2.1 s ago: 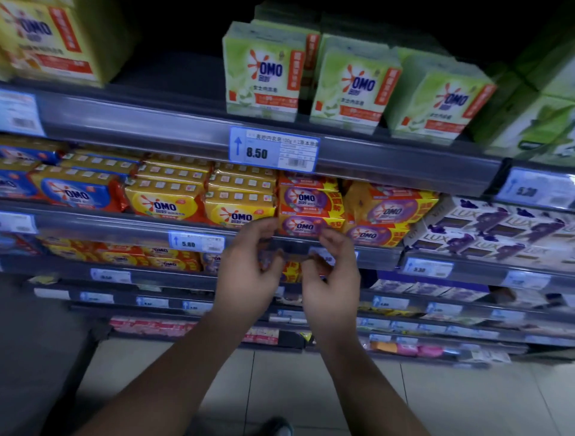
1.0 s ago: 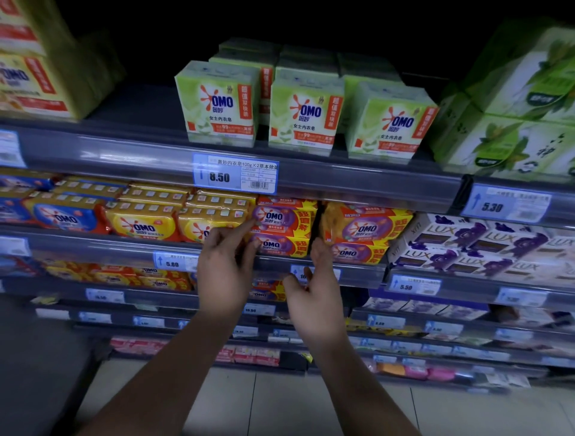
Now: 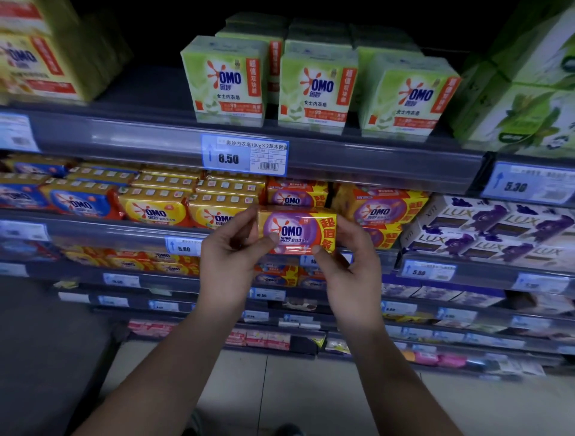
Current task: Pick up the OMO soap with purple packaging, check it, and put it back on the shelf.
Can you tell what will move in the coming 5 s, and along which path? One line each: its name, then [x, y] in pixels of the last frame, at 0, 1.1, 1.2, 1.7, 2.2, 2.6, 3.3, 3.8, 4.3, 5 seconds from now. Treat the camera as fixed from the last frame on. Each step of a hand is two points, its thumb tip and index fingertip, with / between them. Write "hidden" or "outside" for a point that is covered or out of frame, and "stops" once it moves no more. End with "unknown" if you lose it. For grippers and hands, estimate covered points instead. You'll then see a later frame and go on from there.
orange and purple OMO soap pack: [297, 231] [297, 239] [297, 237] [293, 228] [306, 230] [302, 240] [300, 224] [295, 222] [292, 215] [289, 205]
left hand: [276, 237]/[257, 205] [281, 252]/[264, 216] [275, 260]/[251, 200] [277, 268]/[263, 213] [275, 261]/[254, 197] [275, 262]/[259, 219] [274, 236]/[265, 208] [273, 233]/[259, 226] [270, 231]/[254, 236] [353, 225]/[330, 196]
right hand: [314, 246]/[329, 218] [326, 264]/[346, 217] [324, 264]/[348, 212] [316, 261]/[330, 208] [335, 248]/[348, 214] [322, 256]/[327, 225] [319, 254]/[335, 223] [317, 265]/[318, 237] [298, 273]/[311, 237] [398, 240]/[424, 215]

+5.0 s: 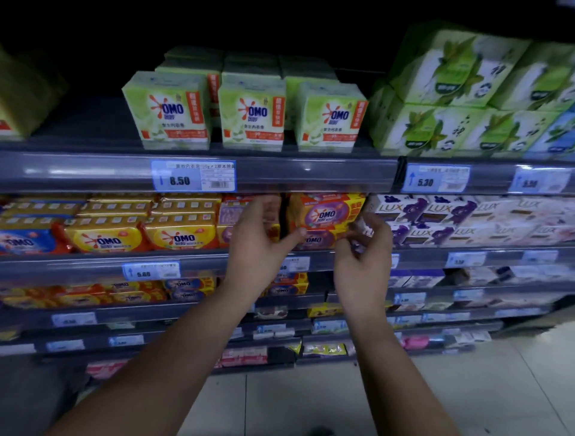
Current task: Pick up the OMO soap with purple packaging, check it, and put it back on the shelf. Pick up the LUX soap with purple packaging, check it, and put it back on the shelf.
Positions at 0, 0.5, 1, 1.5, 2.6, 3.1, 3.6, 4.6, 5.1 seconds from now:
orange and purple OMO soap pack: [325, 211] [340, 213] [345, 243] [335, 244] [334, 222] [333, 215] [322, 211] [318, 209] [318, 209]
purple LUX soap box: [397, 209] [397, 209] [397, 209] [397, 209] [397, 209] [397, 209] [397, 209] [402, 215] [433, 238]
left hand: [304, 229]/[281, 205] [317, 221]/[293, 200] [317, 264]/[294, 218] [320, 269]/[297, 227] [303, 243]/[287, 203] [306, 224]/[294, 192] [296, 214]/[284, 200] [399, 224]/[384, 205] [428, 250]/[403, 228]
right hand: [344, 237]/[362, 213] [364, 229]/[368, 203] [363, 230]/[366, 229] [357, 251]/[346, 217] [373, 217]/[353, 225] [352, 229]/[356, 198] [335, 233]/[347, 192] [431, 242]/[432, 225] [456, 240]/[463, 233]

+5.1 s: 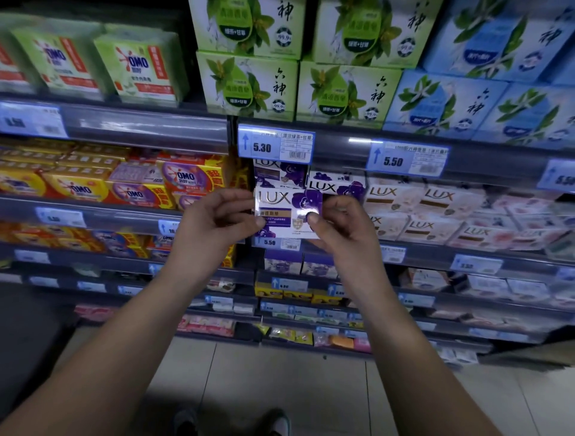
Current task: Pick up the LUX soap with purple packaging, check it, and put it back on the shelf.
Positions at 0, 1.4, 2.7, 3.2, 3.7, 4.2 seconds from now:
purple LUX soap box: [287, 212] [261, 209] [271, 180] stops
purple LUX soap box: [335, 187] [335, 187] [335, 187] [335, 187] [331, 194] [345, 203]
left hand: [258, 220]/[251, 197] [250, 231]/[239, 188] [259, 190]/[245, 177] [293, 206]/[283, 191] [320, 206]/[299, 182] [332, 211]/[314, 201]
right hand: [310, 216]/[319, 210] [289, 222]/[291, 191] [284, 227]/[297, 196] [345, 226]/[355, 204] [354, 223]/[365, 197] [363, 211]/[372, 197]

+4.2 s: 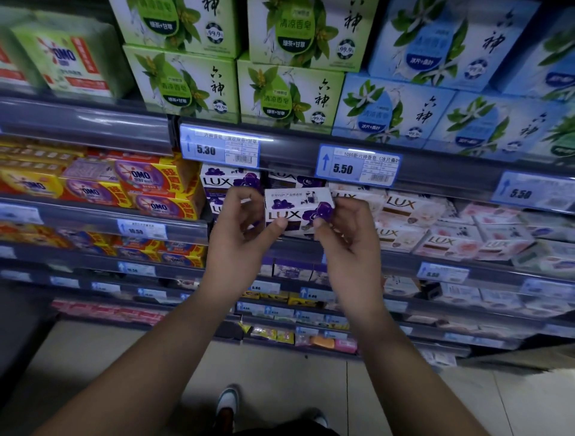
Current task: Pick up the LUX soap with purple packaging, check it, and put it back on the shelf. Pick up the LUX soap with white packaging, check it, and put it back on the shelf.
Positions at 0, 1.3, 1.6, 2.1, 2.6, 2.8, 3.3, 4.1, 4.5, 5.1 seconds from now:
purple LUX soap box: [299, 209] [301, 216] [289, 217] [286, 214] [290, 198] [290, 192] stops
white LUX soap box: [357, 198] [357, 198] [357, 198] [357, 198] [357, 198] [357, 198] [357, 198] [362, 229] [357, 254] [378, 252]
left hand: [283, 218]/[266, 207] [283, 237]/[278, 201] [268, 231]/[260, 217] [263, 227]/[253, 212] [262, 218]/[258, 186] [262, 221]/[258, 192] [324, 237]/[316, 202] [349, 243]/[338, 233] [338, 262]/[324, 251] [362, 266]/[353, 232]
right hand: [317, 219]/[327, 205] [328, 220]/[315, 209] [316, 229]/[325, 207] [318, 229]/[323, 200] [311, 240]/[321, 200] [307, 243]/[316, 208] [369, 251]/[386, 224] [378, 246]/[388, 225] [381, 266]/[387, 249] [405, 272]/[411, 230]

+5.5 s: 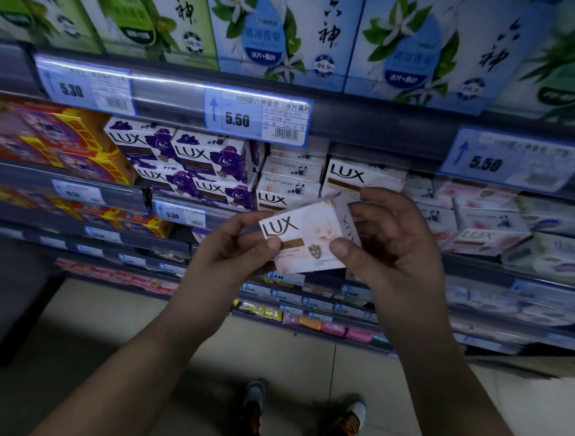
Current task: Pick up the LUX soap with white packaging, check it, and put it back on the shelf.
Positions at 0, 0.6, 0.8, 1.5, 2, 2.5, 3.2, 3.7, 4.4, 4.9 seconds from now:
white LUX soap box: [307, 236] [298, 230] [297, 235] [279, 189] [285, 173] stops
white LUX soap box: [363, 180] [363, 180] [363, 180] [363, 180] [363, 180] [363, 180] [373, 189] [401, 245] [382, 275] [417, 308]
left hand: [277, 242]/[277, 218] [272, 260]/[250, 220] [287, 264]/[268, 217] [246, 200]/[241, 180] [257, 210]/[249, 166] [285, 220]/[288, 186] [333, 229]/[335, 193] [374, 256]/[366, 225] [351, 271]/[347, 255] [373, 313]/[367, 303]
right hand: [330, 245]/[360, 194] [338, 248]/[337, 226] [337, 251]/[337, 230] [301, 239]/[318, 189] [295, 241]/[317, 188] [367, 239]/[378, 217] [397, 200]/[422, 177] [441, 259]/[449, 240] [426, 290]/[429, 274] [464, 320]/[481, 306]

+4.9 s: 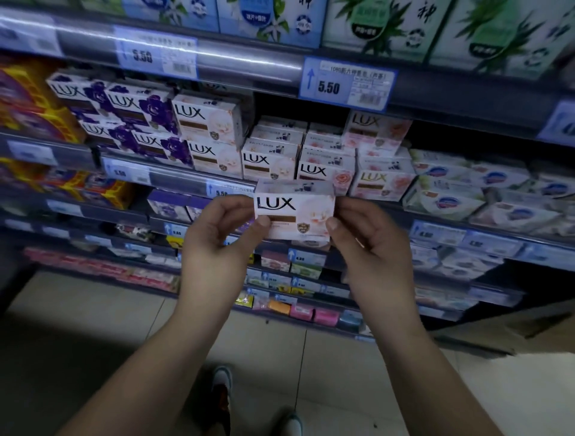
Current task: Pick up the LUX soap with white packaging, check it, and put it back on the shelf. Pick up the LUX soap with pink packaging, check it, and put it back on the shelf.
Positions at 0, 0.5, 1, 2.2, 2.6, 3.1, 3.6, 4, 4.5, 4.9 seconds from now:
white LUX soap box: [295, 212] [286, 191] [291, 184] [265, 126] stops
pink LUX soap box: [325, 170] [325, 170] [325, 170] [325, 170] [325, 170] [325, 169] [332, 183] [337, 190] [338, 209] [345, 207]
left hand: [262, 219]/[254, 208] [258, 198]/[245, 194] [263, 196]/[254, 170] [260, 185]/[261, 157] [311, 203]/[299, 170] [314, 199]/[302, 174] [316, 190]/[304, 176] [314, 197]/[305, 178] [308, 224]/[305, 199] [337, 228]/[313, 173]
right hand: [329, 218]/[332, 199] [324, 197]/[330, 176] [320, 199]/[322, 182] [301, 178]/[310, 145] [347, 211]/[358, 187] [339, 205]/[354, 178] [350, 199]/[360, 176] [364, 202]/[368, 184] [359, 227]/[366, 195] [360, 221]/[358, 191]

